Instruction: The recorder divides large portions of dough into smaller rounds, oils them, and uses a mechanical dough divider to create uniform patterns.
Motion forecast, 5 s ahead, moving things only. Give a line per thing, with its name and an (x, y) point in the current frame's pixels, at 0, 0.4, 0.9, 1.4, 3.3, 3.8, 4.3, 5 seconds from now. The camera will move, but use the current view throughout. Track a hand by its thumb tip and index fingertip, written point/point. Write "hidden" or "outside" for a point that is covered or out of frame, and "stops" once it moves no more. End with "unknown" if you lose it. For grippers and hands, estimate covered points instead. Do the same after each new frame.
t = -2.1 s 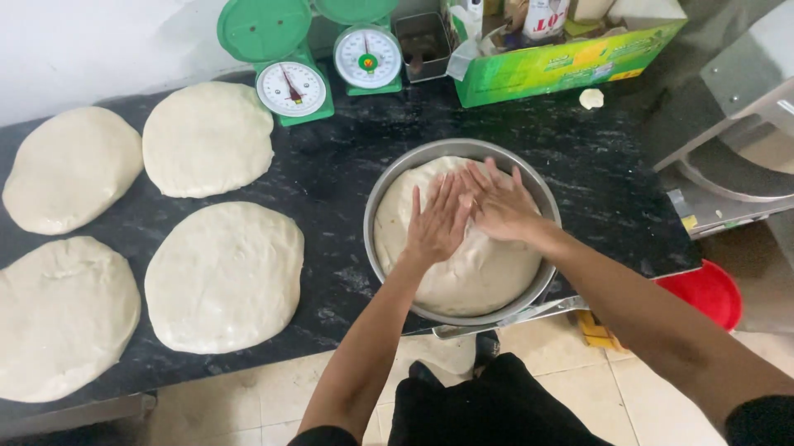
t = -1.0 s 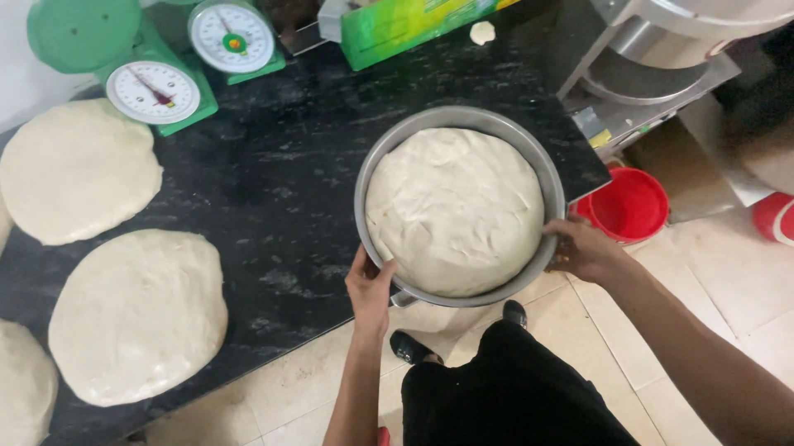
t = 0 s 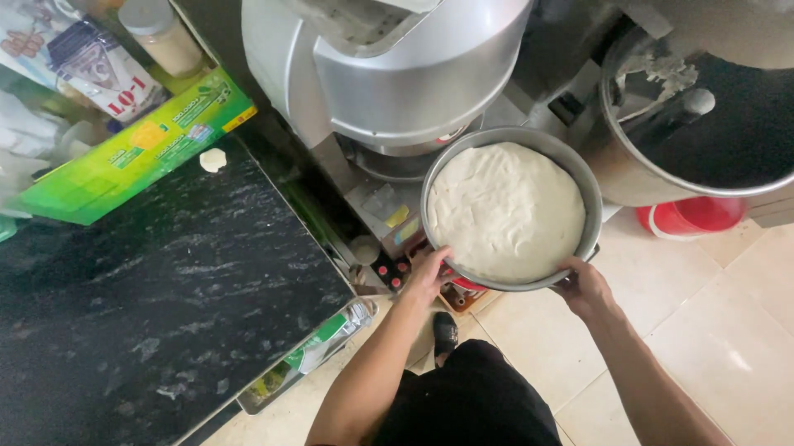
round metal pan: (511, 208) (454, 150) (418, 150) stops
large round of dough: (505, 212) (451, 162) hidden hidden hidden hidden hidden hidden
left hand: (452, 252)/(452, 249) (400, 197)/(376, 190) (305, 243)/(274, 232) (306, 240)/(275, 229) unknown
right hand: (561, 260)/(555, 262) (506, 163)/(481, 174) (479, 161)/(476, 163) (460, 207)/(453, 204) (466, 143)/(461, 127) (432, 168)/(429, 154) (459, 169)/(455, 157) (475, 142)/(478, 144)

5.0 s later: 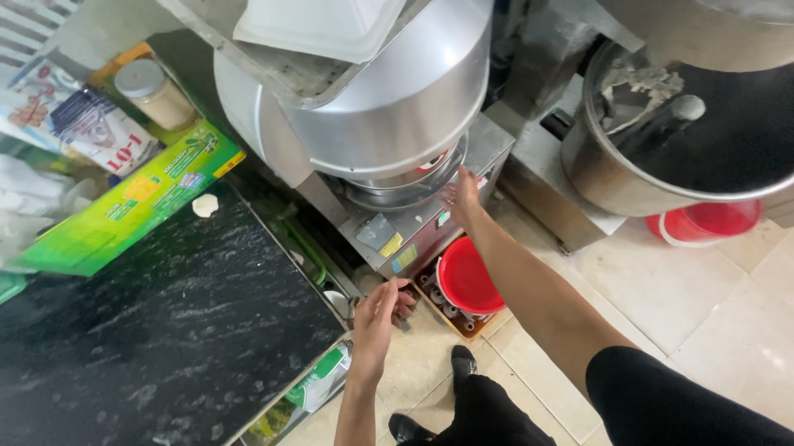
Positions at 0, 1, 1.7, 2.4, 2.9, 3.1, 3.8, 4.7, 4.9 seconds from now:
round metal pan: (407, 186) (407, 186) (412, 179) (418, 174) (429, 175) (438, 172) (446, 192) (318, 301) (316, 310)
large round of dough: hidden (418, 185) (418, 185) (418, 185) (418, 185) (418, 185) (432, 202) (203, 445) outside
left hand: (391, 284)/(408, 283) (379, 257)/(392, 250) (397, 260)/(413, 258) (382, 282)/(398, 276) (375, 310)/(389, 298) (380, 312)/(395, 304) (396, 249)/(404, 252) outside outside
right hand: (459, 166)/(464, 168) (473, 168)/(447, 184) (467, 141)/(456, 143) (436, 170)/(449, 168) (480, 139)/(479, 138) (471, 154)/(485, 153) (484, 236)/(488, 220) (375, 404)/(376, 360) (337, 248)/(336, 239)

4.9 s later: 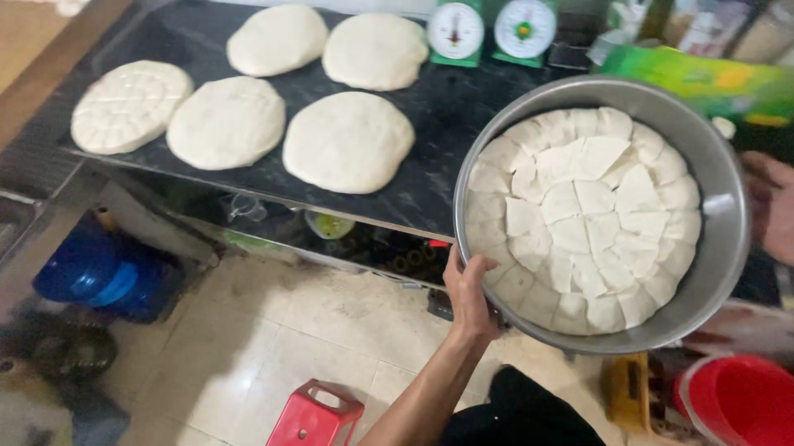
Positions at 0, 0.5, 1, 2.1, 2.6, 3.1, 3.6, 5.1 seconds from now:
round metal pan: (602, 214) (380, 159) (80, 48) outside outside outside (336, 153) hidden
large round of dough: (583, 221) (341, 161) (29, 47) (41, 56) stops
large round of dough: (226, 123) (226, 123) (226, 123) (226, 123) (226, 123) (226, 123) (226, 123) (191, 183)
left hand: (487, 261)/(486, 240) (248, 209)/(261, 206) outside/(16, 115) outside/(7, 62) outside outside/(24, 53) (230, 119)/(243, 101) (76, 103)/(92, 105)
right hand: (752, 174)/(729, 171) (425, 64)/(432, 84) outside outside outside outside (378, 152)/(393, 164) (116, 100)/(140, 101)

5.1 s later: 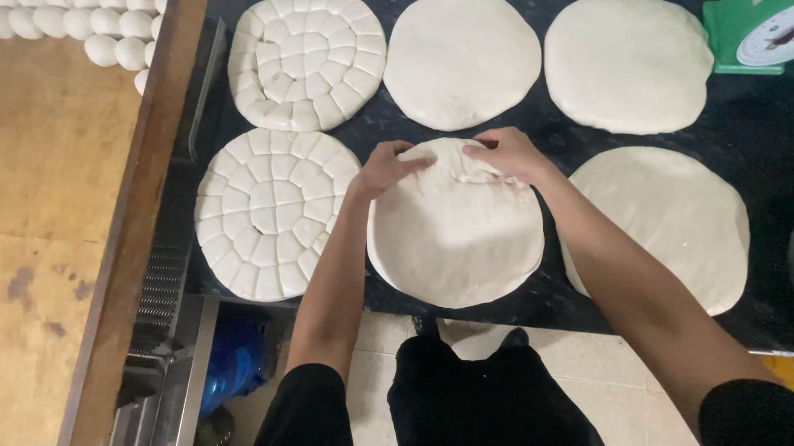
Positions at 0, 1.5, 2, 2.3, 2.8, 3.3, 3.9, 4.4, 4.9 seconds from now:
large round of dough: (455, 223) (453, 252) (457, 244) (532, 257) outside outside outside outside outside
left hand: (432, 162)/(421, 153) (416, 256)/(437, 201) (433, 249)/(449, 193) (525, 300)/(548, 216) outside outside outside outside outside
right hand: (467, 151)/(473, 145) (495, 256)/(477, 200) (489, 258)/(478, 191) (571, 302)/(558, 219) outside outside outside outside outside

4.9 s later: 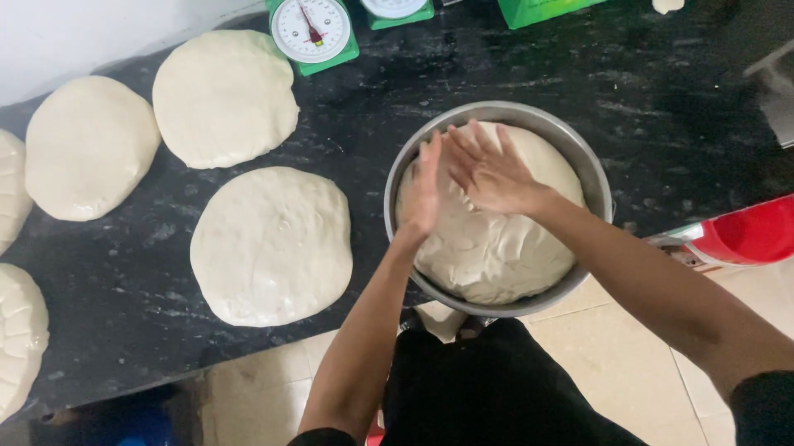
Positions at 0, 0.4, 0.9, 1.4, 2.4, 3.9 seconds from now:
round metal pan: (498, 209) (494, 207) (479, 207) (474, 210) (468, 212) (468, 212)
large round of dough: (491, 213) (493, 209) (479, 211) (483, 208) (477, 212) (473, 218)
left hand: (431, 151)/(436, 130) (375, 163)/(409, 142) (365, 197)/(374, 169) (343, 208)/(355, 177) (428, 204)/(420, 170) (507, 186)/(523, 157)
right hand: (455, 173)/(449, 135) (428, 208)/(424, 168) (443, 236)/(434, 192) (414, 253)/(399, 216) (462, 222)/(447, 182) (527, 184)/(569, 175)

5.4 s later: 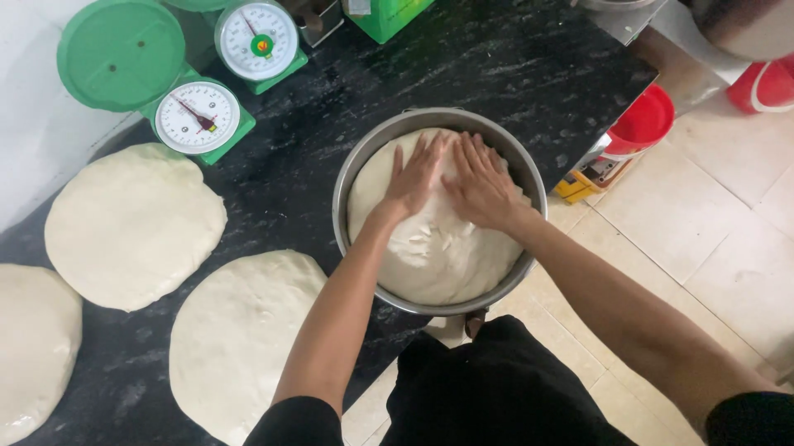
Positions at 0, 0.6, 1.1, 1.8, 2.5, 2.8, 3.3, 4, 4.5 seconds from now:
round metal pan: (439, 211) (439, 212) (455, 213) (480, 213) stops
large round of dough: (435, 217) (438, 217) (451, 217) (476, 218) stops
left hand: (443, 166)/(450, 140) (475, 208)/(476, 173) (483, 184)/(455, 154) (457, 153)/(460, 129) (451, 153)/(452, 128) (462, 165)/(460, 137) (444, 141)/(453, 117) (440, 182)/(409, 165) (418, 196)/(397, 182)
right hand: (448, 185)/(460, 142) (529, 155)/(532, 133) (488, 130)/(480, 108) (477, 167)/(475, 143) (463, 173)/(471, 134) (478, 169)/(482, 134) (473, 175)/(487, 138) (439, 192)/(439, 147) (425, 186)/(419, 152)

